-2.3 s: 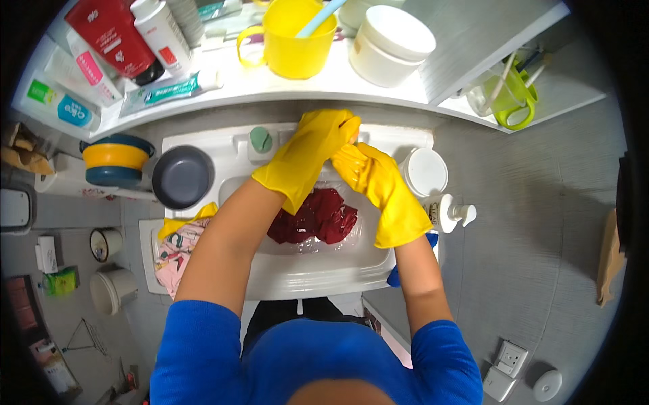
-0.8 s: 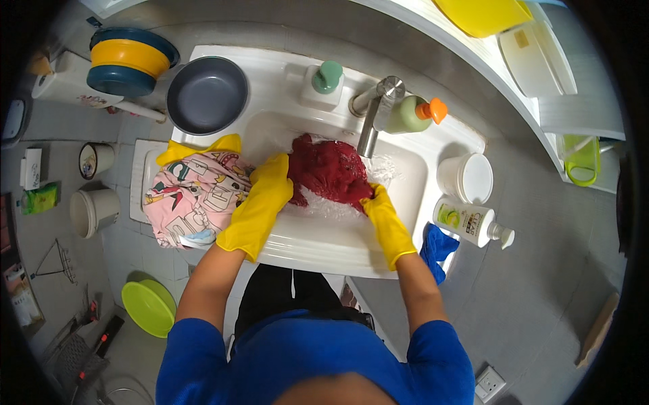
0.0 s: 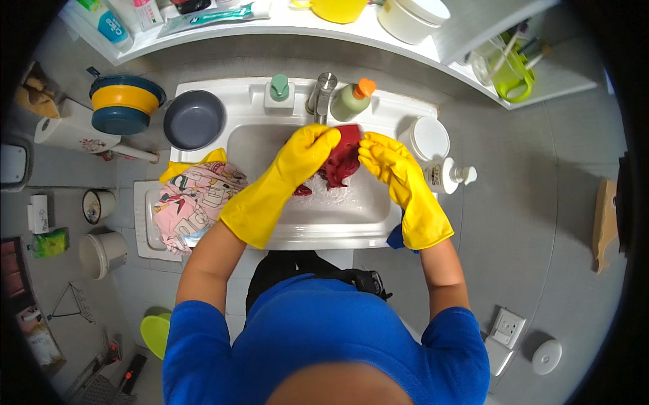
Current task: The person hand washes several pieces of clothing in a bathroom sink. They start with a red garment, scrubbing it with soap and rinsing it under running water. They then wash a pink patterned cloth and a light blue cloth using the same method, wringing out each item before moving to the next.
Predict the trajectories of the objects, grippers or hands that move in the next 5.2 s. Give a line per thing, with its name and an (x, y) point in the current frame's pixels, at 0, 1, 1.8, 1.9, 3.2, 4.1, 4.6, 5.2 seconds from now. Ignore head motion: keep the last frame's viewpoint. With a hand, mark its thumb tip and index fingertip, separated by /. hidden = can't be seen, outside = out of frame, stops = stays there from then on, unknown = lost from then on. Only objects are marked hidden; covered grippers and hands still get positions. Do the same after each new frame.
dark red printed shirt: (339, 160) (309, 151) (325, 110) (322, 120) (301, 167) stops
small white plastic jar: (409, 20) (409, 20) (409, 20) (409, 20) (418, 19) (331, 188) (356, 176) (330, 162)
round white jar lid: (424, 8) (424, 8) (424, 8) (424, 8) (432, 2) (312, 176) (263, 209) (258, 217)
left hand: (337, 135)/(341, 146) (232, 137)/(241, 99) (204, 98)/(248, 39) (216, 117)/(253, 64) (275, 210)/(271, 193) (323, 187)/(315, 143) (275, 208)/(257, 187) (273, 215)/(249, 194)
right hand: (376, 147)/(369, 134) (398, 139)/(390, 111) (470, 111)/(456, 80) (455, 125)/(443, 99) (385, 16)/(453, 13) (312, 199)/(322, 164) (347, 187)/(361, 157) (331, 172)/(341, 134)

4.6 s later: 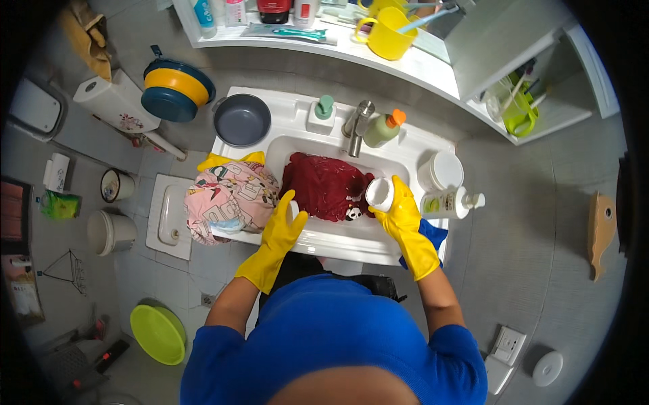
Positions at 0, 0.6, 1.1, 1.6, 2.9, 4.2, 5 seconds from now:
small white plastic jar: (381, 194) (358, 177) (321, 164) (359, 193) (385, 175) (377, 187) (385, 185)
round white jar lid: (293, 212) (285, 216) (283, 215) (283, 214) (285, 213) (334, 174) (337, 168)
left hand: (304, 213)/(290, 193) (301, 219)/(283, 196) (300, 220)/(281, 197) (299, 217)/(281, 195) (299, 216)/(281, 194) (335, 179)/(333, 159) (340, 174)/(335, 148)
right hand: (372, 204)/(388, 178) (361, 188)/(374, 155) (331, 173)/(335, 143) (361, 207)/(368, 173) (385, 189)/(401, 158) (362, 195)/(377, 174) (374, 193)/(380, 169)

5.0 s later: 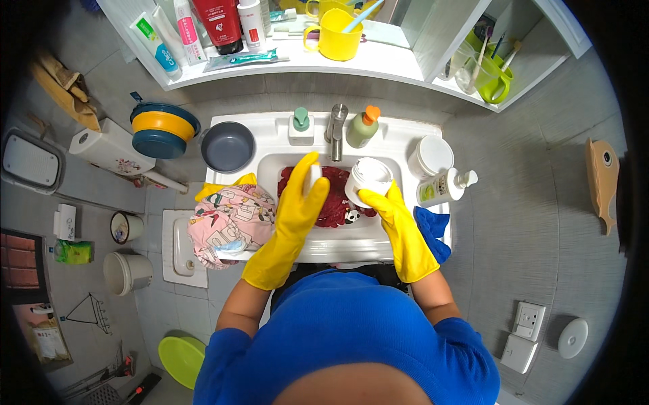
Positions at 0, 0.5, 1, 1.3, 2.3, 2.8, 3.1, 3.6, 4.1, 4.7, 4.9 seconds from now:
small white plastic jar: (368, 182) (360, 191) (348, 189) (347, 184) (392, 166) (398, 71) (407, 53) stops
round white jar lid: (313, 176) (356, 180) (342, 187) (340, 180) (400, 144) (405, 55) (415, 38) stops
left hand: (321, 181)/(313, 157) (365, 186)/(363, 158) (337, 176)/(346, 162) (336, 170)/(338, 156) (381, 168)/(369, 122) (383, 89)/(365, 54) (396, 72)/(379, 47) (302, 206)/(300, 188) (330, 208)/(329, 192) (339, 205)/(337, 191) (342, 204)/(338, 184)
right hand: (360, 192)/(363, 168) (341, 202)/(349, 173) (330, 202)/(341, 172) (326, 195)/(339, 169) (395, 171)/(387, 134) (386, 80)/(407, 69) (412, 98)/(419, 89) (365, 205)/(372, 191) (342, 207)/(347, 195) (371, 190)/(374, 189) (380, 172)/(386, 180)

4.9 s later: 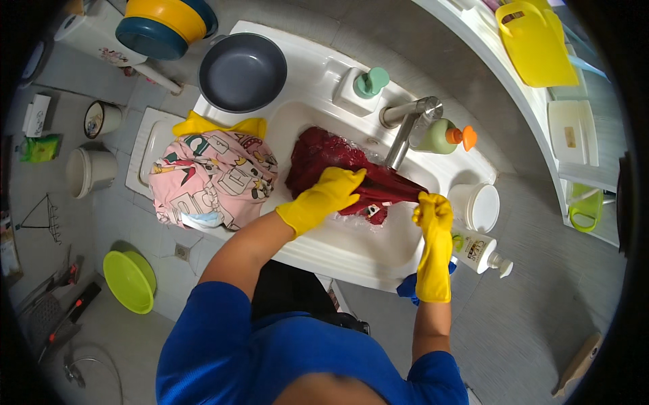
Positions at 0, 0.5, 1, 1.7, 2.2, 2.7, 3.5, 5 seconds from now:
dark red printed shirt: (347, 176) (351, 176) (390, 188) (394, 193) (546, 225) (355, 181) (347, 176) (318, 165)
left hand: (357, 196)/(363, 171) (331, 217)/(338, 204) (349, 194)/(353, 181) (363, 139)/(365, 122) unknown
right hand: (421, 190)/(423, 203) (437, 202)/(436, 202) (452, 207)/(457, 204) (460, 215)/(459, 207) (607, 235)/(609, 212) (390, 191)/(391, 181) (355, 186)/(351, 181) (404, 186)/(404, 179)

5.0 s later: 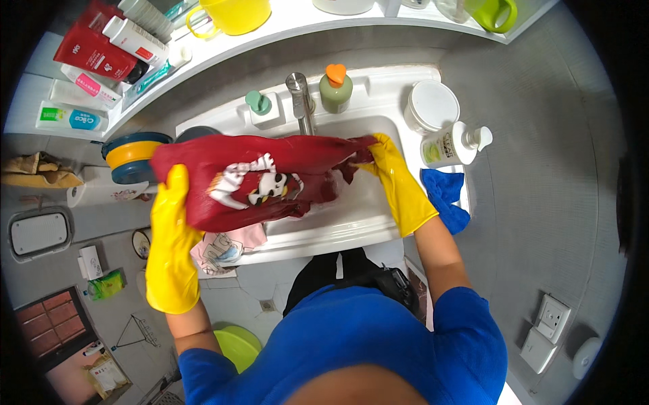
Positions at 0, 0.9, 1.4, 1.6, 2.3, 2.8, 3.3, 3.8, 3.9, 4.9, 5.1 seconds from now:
dark red printed shirt: (266, 177) (322, 181) (310, 172) (331, 178) (313, 167) (324, 175) (369, 165) (302, 175) (301, 175) (324, 199) (321, 192)
left hand: (174, 167)/(192, 152) (309, 180)/(307, 168) (328, 173)/(329, 165) (318, 168)/(315, 171) (319, 164)/(332, 164) (346, 183)/(347, 184) (312, 172)/(336, 179) (270, 161)/(281, 155) (270, 161)/(281, 155) (311, 182)/(311, 173) (307, 170)/(319, 169)
right hand: (363, 143)/(359, 138) (345, 167)/(337, 151) (324, 164)/(328, 157) (354, 150)/(361, 135) (312, 180)/(317, 172) (356, 197)/(357, 183) (387, 171)/(387, 143) (324, 181)/(320, 148) (318, 182)/(311, 149) (337, 179)/(332, 163) (328, 177)/(322, 162)

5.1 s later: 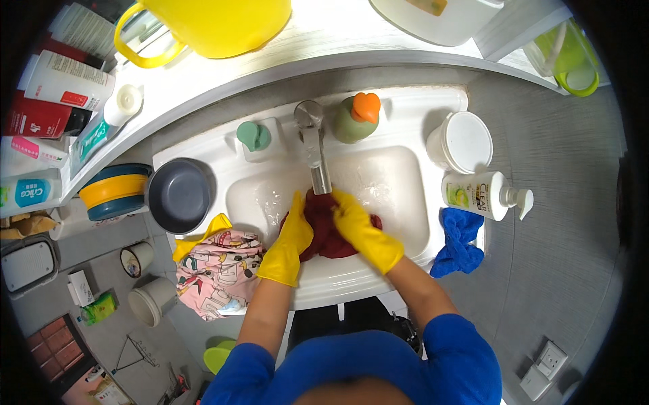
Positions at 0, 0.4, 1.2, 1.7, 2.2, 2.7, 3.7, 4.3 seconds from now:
dark red printed shirt: (324, 227) (358, 220) (328, 226) (338, 222) (317, 216) (328, 217) (271, 257) (240, 244)
left hand: (308, 202)/(321, 198) (338, 227)/(335, 210) (305, 198)/(310, 192) (301, 212)/(311, 207) (265, 227)/(273, 221) (324, 244)/(313, 214) (146, 257)/(151, 230) (20, 209)/(35, 162)
right hand: (333, 210)/(326, 192) (319, 200)/(326, 194) (325, 212)/(319, 197) (306, 202)/(310, 198) (306, 239)/(307, 223) (332, 246)/(334, 217) (345, 242)/(348, 229) (437, 186)/(436, 158)

